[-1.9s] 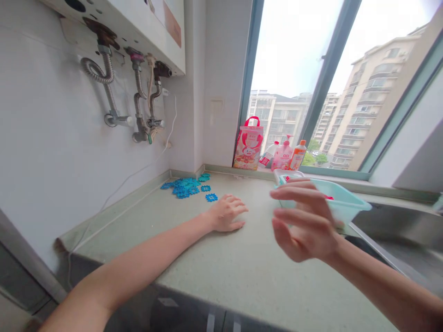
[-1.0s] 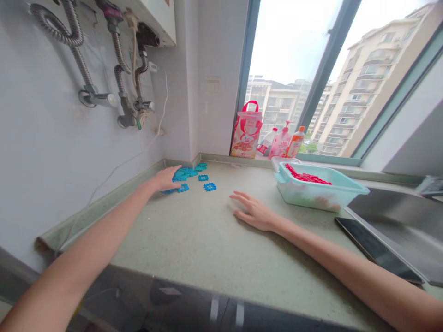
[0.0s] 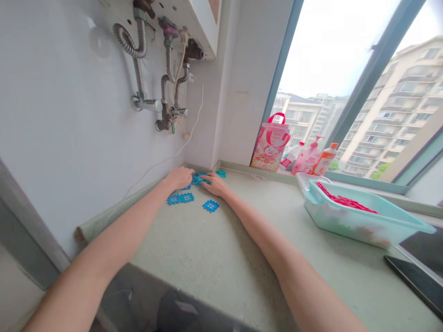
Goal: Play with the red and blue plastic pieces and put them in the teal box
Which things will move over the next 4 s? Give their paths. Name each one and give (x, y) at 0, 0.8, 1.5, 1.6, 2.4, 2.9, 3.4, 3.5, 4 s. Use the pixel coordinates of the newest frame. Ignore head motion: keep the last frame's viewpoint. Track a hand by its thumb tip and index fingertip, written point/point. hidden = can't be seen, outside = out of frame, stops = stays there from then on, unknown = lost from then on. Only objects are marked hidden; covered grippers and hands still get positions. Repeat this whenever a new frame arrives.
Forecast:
turquoise square tile with triangular side pieces: (199, 180) (270, 220) (278, 223) (278, 223) (277, 236) (276, 238) (284, 230) (283, 231) (282, 235)
left hand: (192, 176)/(194, 174) (202, 181)/(204, 177) (237, 177)/(231, 171) (236, 178)/(228, 173) (269, 216)/(264, 214) (287, 264)/(281, 231) (268, 230)/(271, 232) (268, 225)/(274, 227) (277, 235)/(283, 231)
right hand: (202, 183)/(200, 178) (278, 229)/(270, 219) (288, 223)/(285, 201) (288, 224)/(283, 201) (289, 244)/(280, 230) (293, 243)/(283, 236) (292, 236)/(283, 220) (291, 236)/(282, 220) (293, 247)/(278, 232)

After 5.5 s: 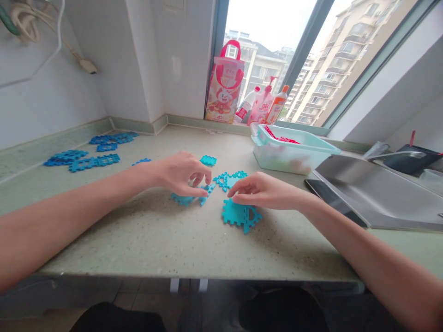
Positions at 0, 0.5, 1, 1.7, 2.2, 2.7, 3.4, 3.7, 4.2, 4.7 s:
turquoise square tile with triangular side pieces: (239, 213) (237, 211) (232, 210) (231, 209) (231, 209) (232, 206) (223, 184) stops
linked turquoise plastic tiles: (224, 181) (224, 181) (224, 181) (222, 172) (230, 170) (237, 204) (226, 183) (225, 182) stops
left hand: (206, 195)/(208, 189) (219, 217)/(217, 203) (227, 219)/(214, 202) (213, 181)/(213, 170) (220, 172)/(221, 164) (218, 213)/(212, 194) (207, 184)/(203, 182) (207, 184)/(202, 183) (205, 186)/(202, 181) (207, 187)/(215, 188)
right hand: (231, 202)/(231, 203) (229, 215)/(226, 209) (226, 206)/(225, 208) (246, 179)/(240, 167) (238, 172)/(234, 171) (251, 204)/(246, 191) (243, 189)/(244, 188) (241, 189)/(242, 188) (243, 189)/(240, 180) (234, 194)/(226, 186)

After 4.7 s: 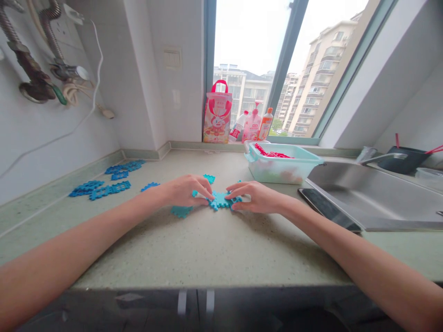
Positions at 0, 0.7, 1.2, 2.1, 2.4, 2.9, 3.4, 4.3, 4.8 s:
turquoise square tile with triangular side pieces: (221, 200) (223, 201) (288, 136) (296, 155) stops
solid turquoise square tile: (182, 211) (182, 211) (182, 211) (182, 211) (182, 211) (182, 211) (182, 211) (197, 184) (199, 181)
turquoise square tile: (208, 179) (208, 179) (208, 179) (208, 179) (208, 179) (208, 176) (215, 169) (197, 184) (199, 180)
turquoise toothed tile: hidden (190, 190) (190, 190) (190, 190) (195, 190) (194, 188) (200, 183) (197, 185) (199, 181)
small turquoise plastic piece: (242, 185) (242, 185) (242, 185) (242, 188) (241, 188) (208, 174) (215, 167) (196, 183) (199, 179)
linked turquoise plastic tiles: (221, 199) (223, 201) (288, 136) (296, 155) stops
left hand: (209, 204)/(216, 204) (191, 170)/(193, 167) (188, 168)/(189, 174) (189, 189)/(191, 180) (192, 193)/(193, 187) (190, 195)/(190, 186) (200, 189)/(198, 182) (180, 168)/(174, 169) (181, 171)/(177, 174)
right hand: (233, 208)/(226, 201) (230, 208)/(225, 199) (284, 144)/(287, 138) (238, 194)/(232, 184) (238, 191)/(231, 183) (206, 177)/(206, 175) (211, 172)/(211, 167) (192, 193)/(190, 186) (196, 189)/(195, 180)

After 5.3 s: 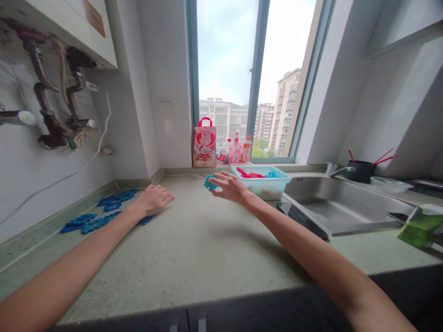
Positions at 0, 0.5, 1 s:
solid turquoise square tile: (210, 183) (265, 164) (264, 176)
turquoise square tile: (210, 182) (265, 164) (264, 176)
turquoise toothed tile: (210, 183) (265, 164) (264, 176)
small turquoise plastic piece: (210, 182) (265, 164) (264, 176)
right hand: (213, 190)/(209, 184) (259, 161)/(265, 159) (220, 194)/(219, 195)

